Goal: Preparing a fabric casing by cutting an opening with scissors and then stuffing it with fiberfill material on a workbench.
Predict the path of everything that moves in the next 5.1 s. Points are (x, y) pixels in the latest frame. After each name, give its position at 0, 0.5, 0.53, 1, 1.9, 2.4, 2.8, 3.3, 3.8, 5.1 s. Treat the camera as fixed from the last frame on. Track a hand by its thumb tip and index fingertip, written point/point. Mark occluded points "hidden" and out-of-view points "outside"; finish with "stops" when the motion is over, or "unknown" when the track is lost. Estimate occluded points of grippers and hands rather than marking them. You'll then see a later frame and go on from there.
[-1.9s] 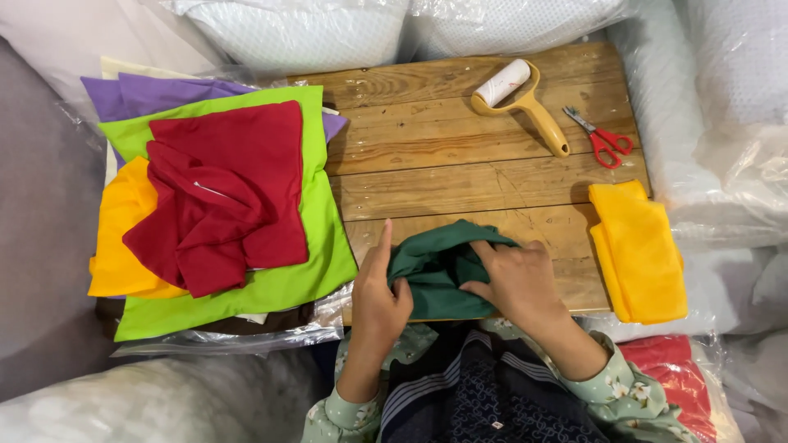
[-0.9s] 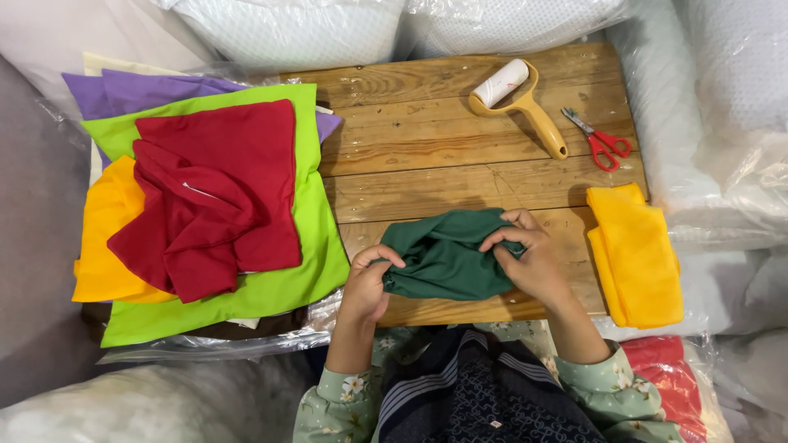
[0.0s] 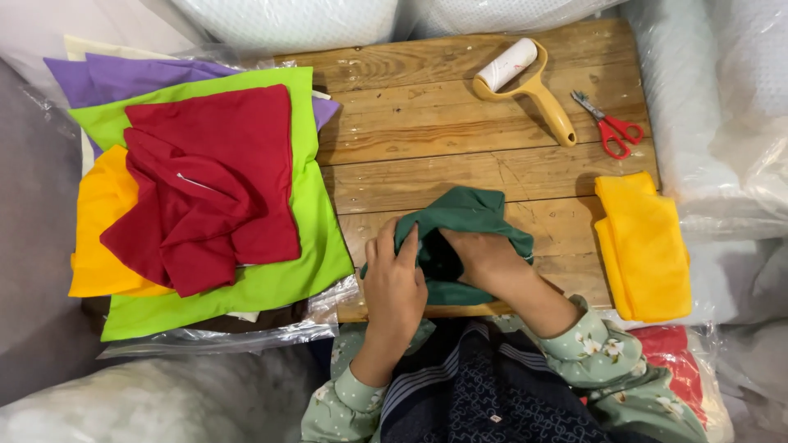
dark green fabric casing: (453, 244) (444, 231) (444, 231) (440, 239) (430, 199) stops
left hand: (410, 264)/(415, 226) (413, 226)/(420, 209) (411, 221)/(415, 208) (397, 244)/(409, 209) (314, 292)/(289, 266) (327, 256)/(319, 244) (311, 278)/(304, 268) outside outside outside
right hand: (462, 278)/(442, 230) (463, 258)/(451, 226) (462, 256)/(454, 229) (464, 254)/(451, 220) (292, 340)/(272, 322) outside (115, 442)/outside outside outside outside

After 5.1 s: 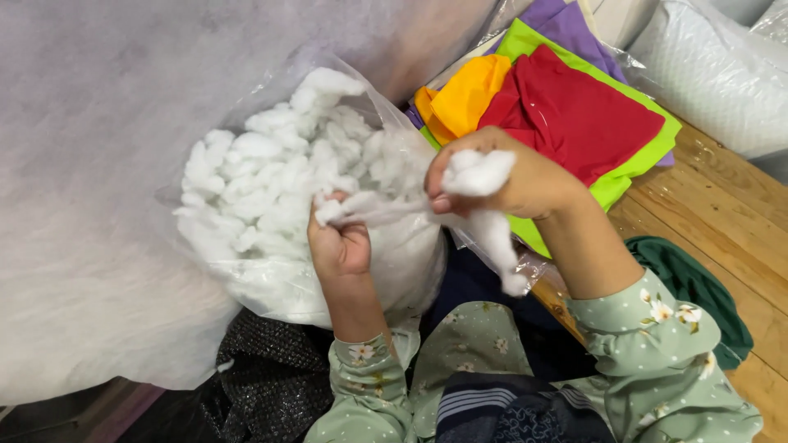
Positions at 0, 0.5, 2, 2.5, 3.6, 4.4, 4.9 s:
clump of white fiberfill: (468, 197) outside (750, 273) (738, 257) (748, 256) (742, 252) (726, 253)
left hand: (321, 191)/(321, 189) (311, 204)/(324, 177) (751, 287)/outside (761, 287)/outside (769, 232)/outside (755, 216)/(778, 229) (747, 250)/(755, 242)
right hand: (426, 210)/(423, 191) outside (722, 273)/(754, 252) (742, 271)/(748, 262) (775, 271)/(770, 268) outside (733, 270)/(754, 283)

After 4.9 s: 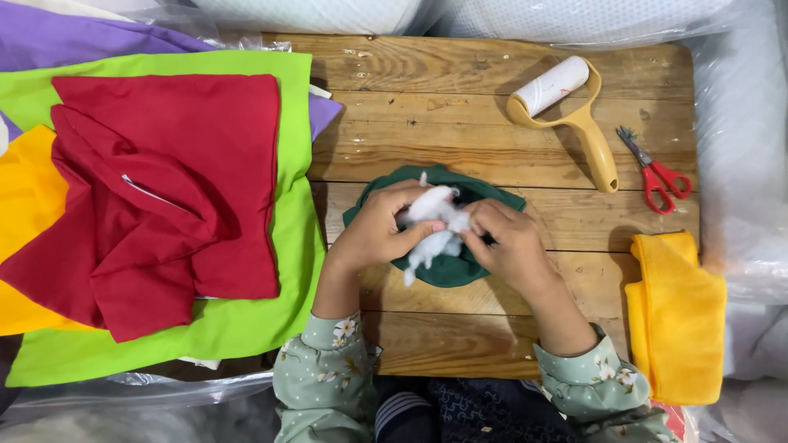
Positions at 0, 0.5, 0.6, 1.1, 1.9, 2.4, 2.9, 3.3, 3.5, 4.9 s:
clump of white fiberfill: (436, 221) (440, 228) (442, 216) (440, 225) (425, 217) (432, 229) (439, 212) (423, 206) (425, 209) (453, 233)
left hand: (443, 218)/(447, 195) (445, 268)/(454, 197) (433, 236)/(444, 192) (440, 245)/(458, 187) (385, 231)/(405, 219) (427, 235)/(439, 219) (417, 222)/(425, 172) (378, 183)/(381, 140) (393, 190)/(363, 147) (457, 247)/(459, 245)
right hand: (457, 225)/(479, 229) (463, 253)/(454, 233) (472, 239)/(463, 231) (440, 253)/(453, 236) (495, 211)/(487, 212) (443, 235)/(438, 228) (479, 227)/(462, 199) (430, 235)/(407, 215) (434, 225)/(431, 202) (516, 219)/(523, 206)

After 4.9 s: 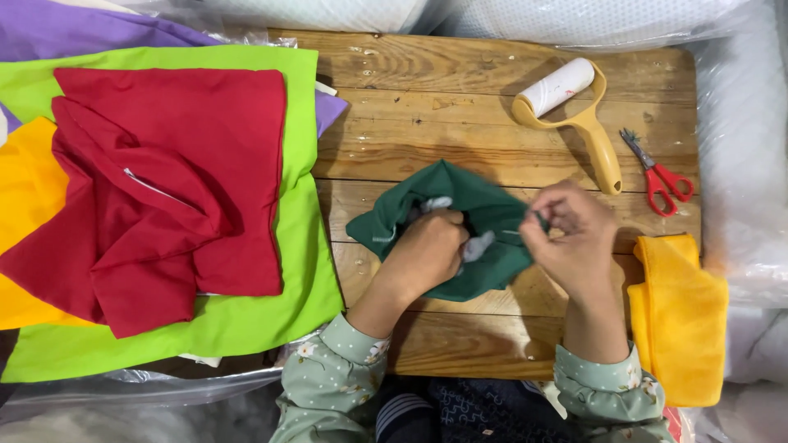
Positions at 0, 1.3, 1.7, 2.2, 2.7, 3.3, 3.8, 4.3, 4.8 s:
dark green fabric casing: (449, 228) (457, 219) (470, 226) (479, 239) (476, 239) (443, 223) (452, 236) (448, 222) (454, 241)
clump of white fiberfill: (458, 231) (453, 231) (464, 230) (501, 236) (490, 234) (444, 223) (486, 237) (449, 214) (471, 228)
left hand: (461, 245)/(463, 243) (460, 245)/(445, 230) (424, 215)/(400, 231) (437, 264)/(430, 221) (427, 234)/(446, 238) (418, 213)/(414, 206) (472, 268)/(477, 250) (446, 258)/(432, 240) (430, 232)/(434, 222)
right hand: (522, 218)/(529, 204) (470, 232)/(468, 218) (430, 246)/(427, 241) (464, 253)/(467, 256) (448, 265)/(442, 261) (520, 191)/(519, 177) (532, 221)/(535, 240) (449, 252)/(451, 249) (480, 255)/(478, 250)

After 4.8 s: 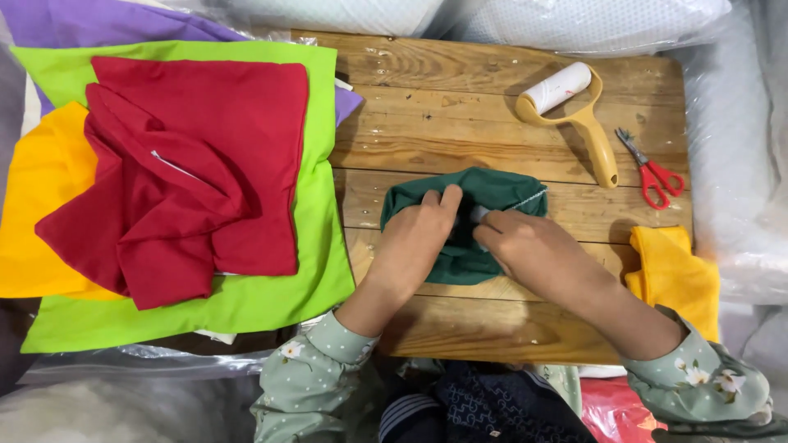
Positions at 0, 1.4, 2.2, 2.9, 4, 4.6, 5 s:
clump of white fiberfill: (478, 217) (459, 242) (474, 246) stops
clump of white fiberfill: hidden hidden hidden outside (513, 222) (501, 217) (490, 206)
left hand: (439, 220)/(442, 211) (442, 289)/(436, 264) outside outside (485, 310)/(479, 233) (509, 252)/(501, 145) (494, 217)/(501, 187)
right hand: (486, 242)/(484, 238) (485, 269)/(463, 214) outside outside (509, 229)/(510, 201) (500, 228)/(510, 204) (503, 216)/(515, 198)

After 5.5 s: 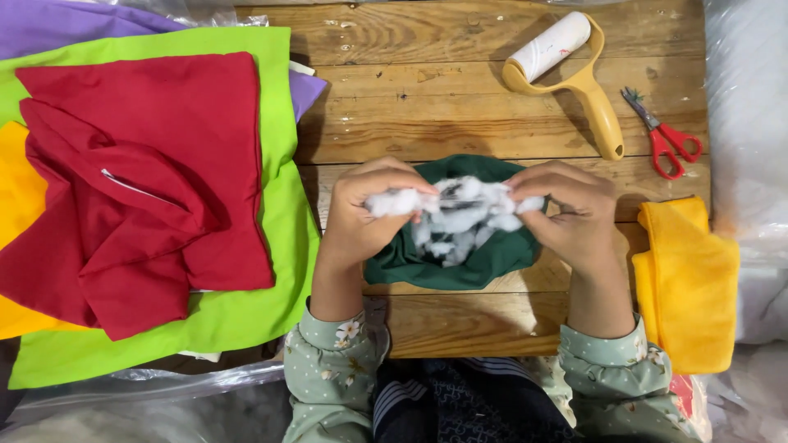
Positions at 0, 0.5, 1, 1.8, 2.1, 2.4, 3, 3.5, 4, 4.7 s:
clump of white fiberfill: (456, 199) (437, 217) (445, 220) (463, 194) (552, 213) (462, 220) (444, 214) (428, 223) (463, 235) (450, 226)
left hand: (429, 201)/(436, 190) (453, 223)/(461, 205) (440, 234)/(459, 200) (425, 214)/(428, 204) (450, 249)/(456, 217) (443, 230)/(457, 191) (424, 196)/(426, 185) (395, 198)/(394, 181) (415, 238)/(426, 239) (402, 231)/(423, 196)
right hand: (502, 193)/(507, 200) (484, 199)/(479, 180) (471, 225)/(478, 209) (528, 178)/(528, 179) (567, 183)/(573, 173) (483, 204)/(489, 194) (420, 249)/(419, 243) (436, 231)/(433, 221) (459, 259)/(454, 237) (523, 203)/(518, 184)

